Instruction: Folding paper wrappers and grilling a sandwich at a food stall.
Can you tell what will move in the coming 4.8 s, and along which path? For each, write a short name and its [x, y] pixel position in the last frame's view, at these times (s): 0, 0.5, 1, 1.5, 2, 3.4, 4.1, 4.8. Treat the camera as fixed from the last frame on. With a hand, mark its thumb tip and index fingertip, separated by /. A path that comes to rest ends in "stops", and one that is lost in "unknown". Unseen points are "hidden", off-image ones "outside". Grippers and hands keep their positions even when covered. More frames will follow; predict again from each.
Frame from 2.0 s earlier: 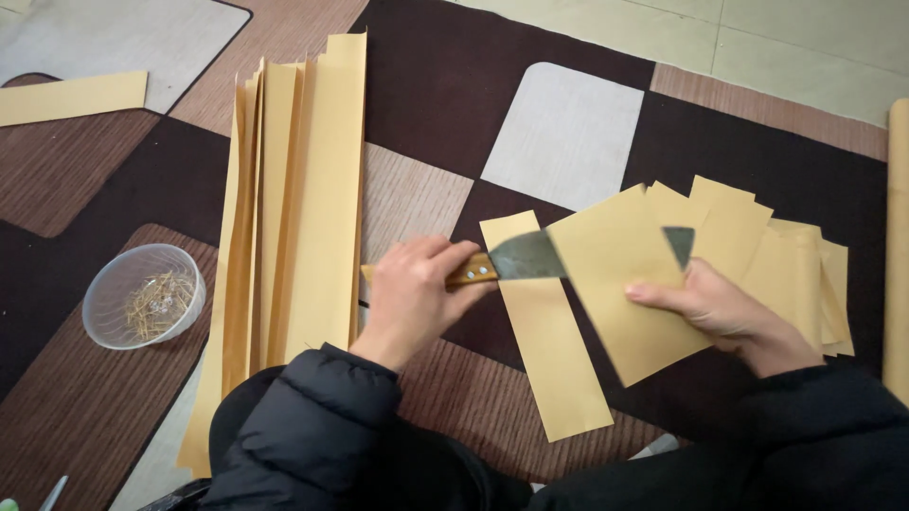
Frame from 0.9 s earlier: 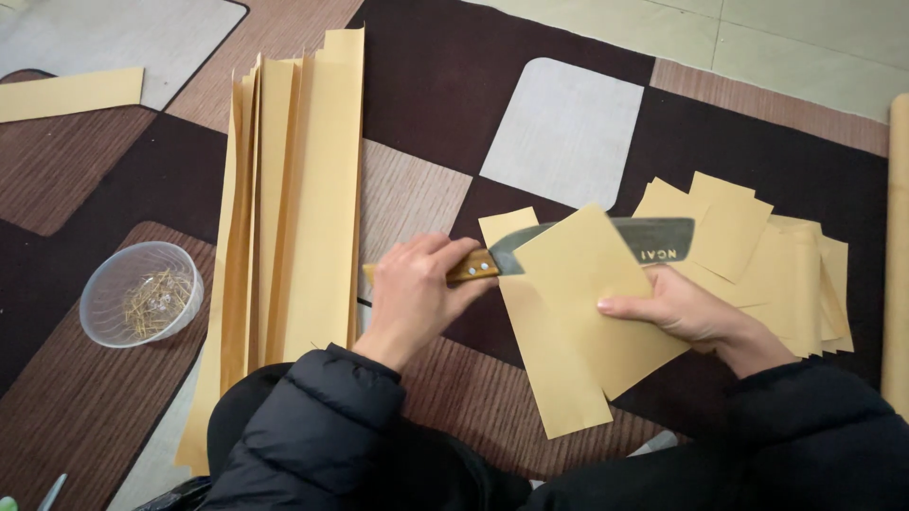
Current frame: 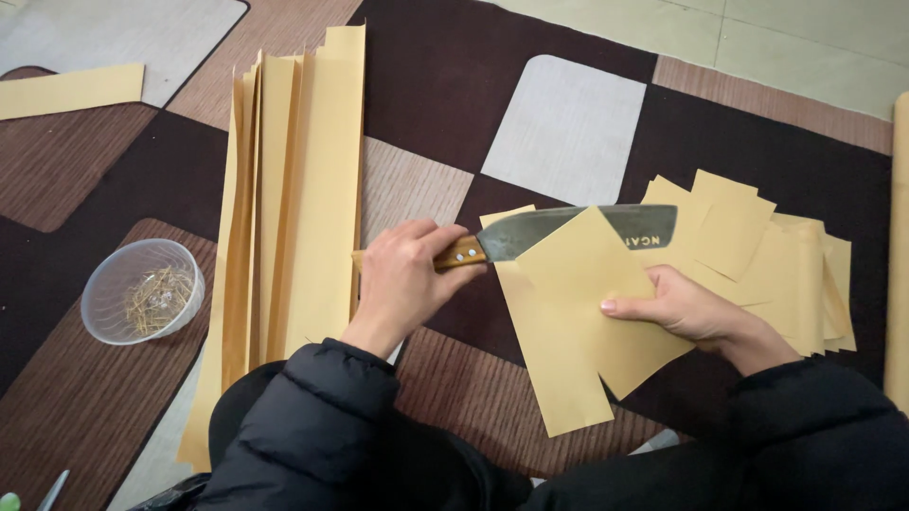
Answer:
wooden-handled knife: [514, 237] [458, 194] [446, 200] [425, 204] [367, 172] stops
folded tan paper sheet: [604, 298] [648, 260] [606, 198] stops
tan paper strip: [545, 326] [545, 326] [545, 326] [529, 287] [519, 222] [446, 196] [482, 211] [491, 211]
left hand: [472, 269]/[461, 239] [428, 240]/[412, 216] [420, 242]/[406, 224] [408, 253]/[396, 224] [486, 239]/[464, 220] [420, 185]/[418, 153] [489, 278]/[497, 251] [444, 248]/[437, 209]
right hand: [607, 310]/[615, 309] [652, 264]/[654, 266] [738, 241]/[778, 229] [532, 290]/[573, 264] [530, 249]/[532, 230] [535, 242]/[534, 246] [532, 239]/[534, 245] [527, 240]/[528, 246]

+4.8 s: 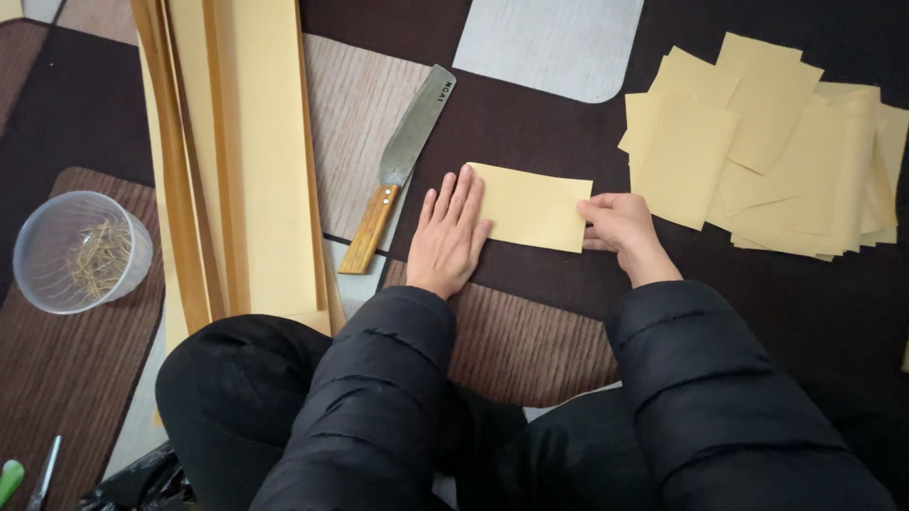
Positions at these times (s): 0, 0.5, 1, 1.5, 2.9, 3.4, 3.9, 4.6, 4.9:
tan paper strip: [528, 207] [527, 209] [529, 208] [528, 208] [535, 212] [539, 213] [551, 213] [565, 215] [567, 214]
left hand: [487, 222]/[479, 178] [486, 221]/[480, 179] [486, 220]/[482, 179] [485, 219]/[482, 178] [496, 223]/[492, 181] [495, 226]/[496, 184] [503, 251]/[503, 199] [520, 272]/[513, 227] [525, 278]/[513, 224]
right hand: [583, 203]/[585, 208] [585, 203]/[587, 208] [584, 204]/[588, 208] [583, 203]/[588, 207] [592, 211]/[603, 211] [506, 217]/[497, 185] [514, 214]/[513, 186] [526, 230]/[514, 194] [532, 216]/[521, 183]

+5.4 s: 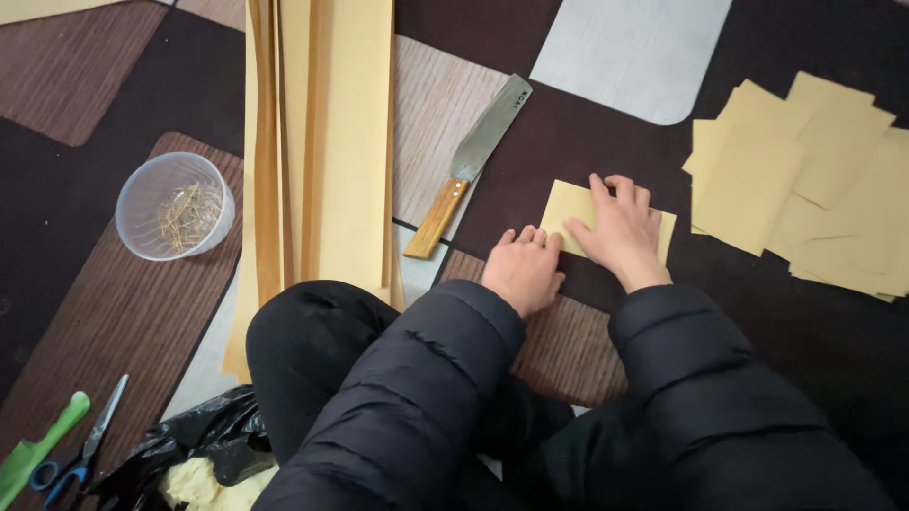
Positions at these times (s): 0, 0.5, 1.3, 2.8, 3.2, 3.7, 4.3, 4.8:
wooden-handled knife: [469, 160] [469, 160] [469, 160] [447, 135] [478, 160] [479, 158] [494, 166] [496, 181]
tan paper strip: [608, 226] [577, 245] [576, 234] [704, 169] [704, 172] [707, 174] [674, 170] [600, 209]
left hand: [558, 279]/[552, 237] [528, 217]/[507, 190] [512, 176]/[511, 191] [409, 179]/[379, 150] [435, 194]/[411, 166] [440, 192]/[415, 164] [455, 194]/[431, 168] [478, 212]/[459, 180]
right hand: [572, 224]/[595, 181] [571, 229]/[575, 221] [596, 256]/[598, 254] [711, 199]/[692, 192] [709, 199]/[692, 193] [714, 200]/[694, 192] [678, 199]/[669, 194] [599, 235]/[607, 229]

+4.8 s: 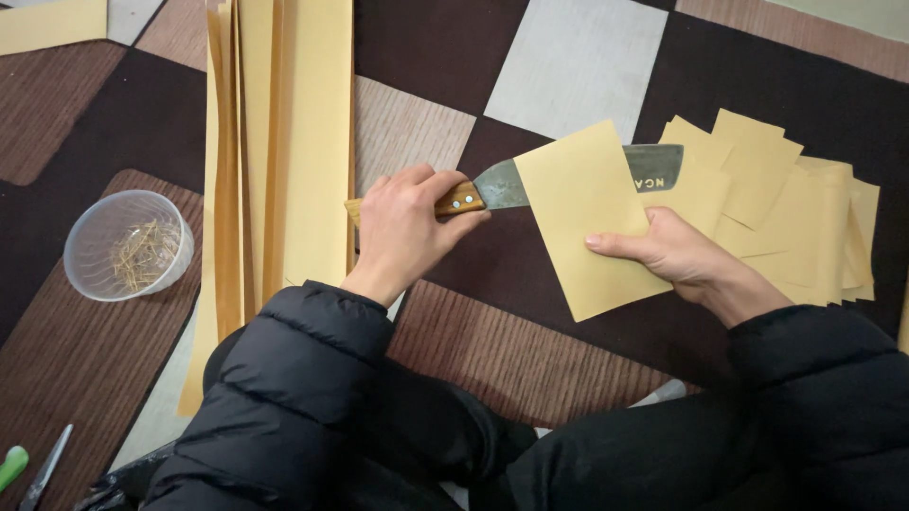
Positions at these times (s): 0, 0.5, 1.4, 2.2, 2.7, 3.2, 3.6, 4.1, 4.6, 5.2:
wooden-handled knife: [504, 183] [507, 171] [526, 176] [528, 187] [527, 195] [532, 178] [538, 194] [530, 190] [525, 193] [485, 138]
tan paper strip: [594, 221] [646, 214] [661, 221] [631, 230] [619, 230] [652, 234] [613, 254] [618, 256] [621, 257] [619, 275]
left hand: [478, 218]/[461, 185] [462, 208]/[446, 176] [484, 206]/[465, 173] [493, 219]/[472, 188] [500, 220]/[479, 187] [491, 210]/[474, 176] [516, 229]/[497, 192] [497, 221]/[479, 187] [490, 223]/[472, 190] [466, 181]/[438, 165]
right hand: [593, 246]/[599, 241] [645, 237]/[650, 235] [659, 247]/[662, 242] [634, 257]/[634, 252] [623, 255]/[621, 247] [659, 260]/[658, 254] [621, 277]/[624, 267] [626, 278]/[626, 268] [630, 278]/[633, 268] [631, 294]/[647, 287]

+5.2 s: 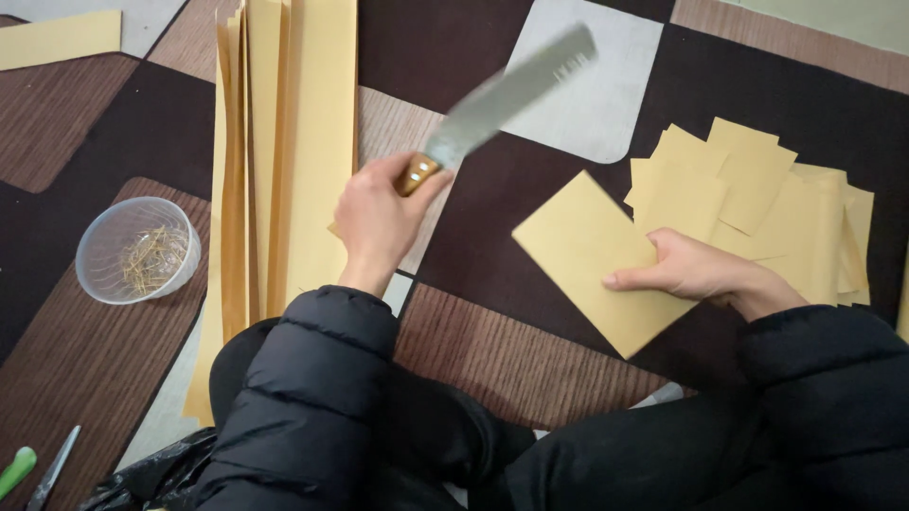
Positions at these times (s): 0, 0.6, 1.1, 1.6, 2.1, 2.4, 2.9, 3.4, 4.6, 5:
wooden-handled knife: [462, 131] [502, 204] [501, 225] [593, 328] stops
tan paper strip: [604, 264] [682, 209] [845, 429] stops
white plate with sandwich and paper: hidden hidden hidden outside [71, 455] [108, 399] [108, 399] [308, 261] [669, 181] [667, 145]
left hand: [446, 176]/[417, 160] [472, 234]/[460, 215] [484, 250]/[469, 229] [383, 196]/[373, 153] outside [30, 444]/outside [179, 320]/[156, 314] [261, 238]/[269, 241] [549, 139]/[558, 121] [558, 76]/[553, 102]
right hand: [615, 282]/[631, 274] [682, 230]/[687, 236] [736, 199]/[759, 194] [668, 163]/[690, 107] [224, 159]/[210, 131] [363, 109]/[350, 98] [522, 233]/[504, 223] outside [727, 216]/[703, 186] [735, 182]/[704, 169]

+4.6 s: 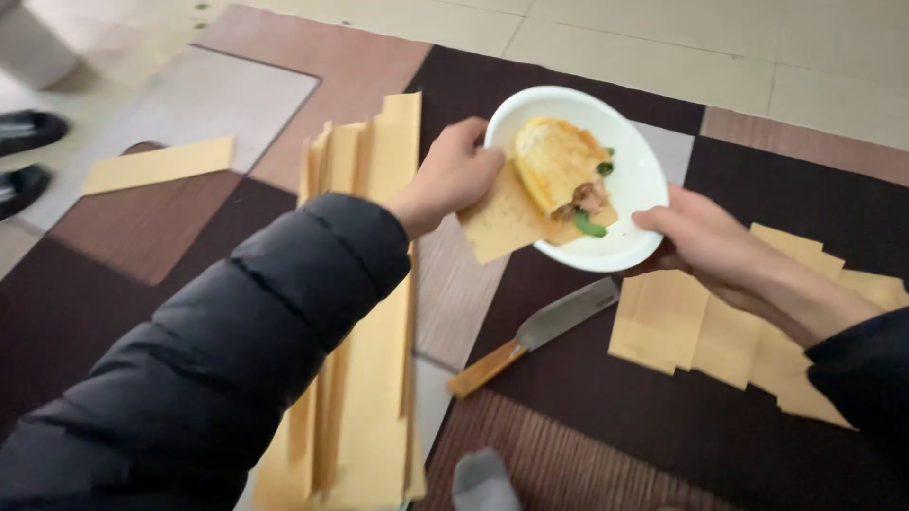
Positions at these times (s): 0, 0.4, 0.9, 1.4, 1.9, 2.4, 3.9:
white plate with sandwich and paper: [575, 179] [585, 162] [649, 108] outside [377, 24] outside [25, 37]
left hand: [489, 160]/[498, 147] [492, 107]/[495, 135] [344, 135]/[366, 151] [291, 373]/[323, 347] outside/[41, 447] outside outside
right hand: [640, 221]/[623, 200] [649, 197]/[627, 190] [724, 169]/[689, 155] [735, 72]/[690, 79] [506, 63]/[484, 77] [209, 126]/[216, 122] [321, 108]/[309, 99]

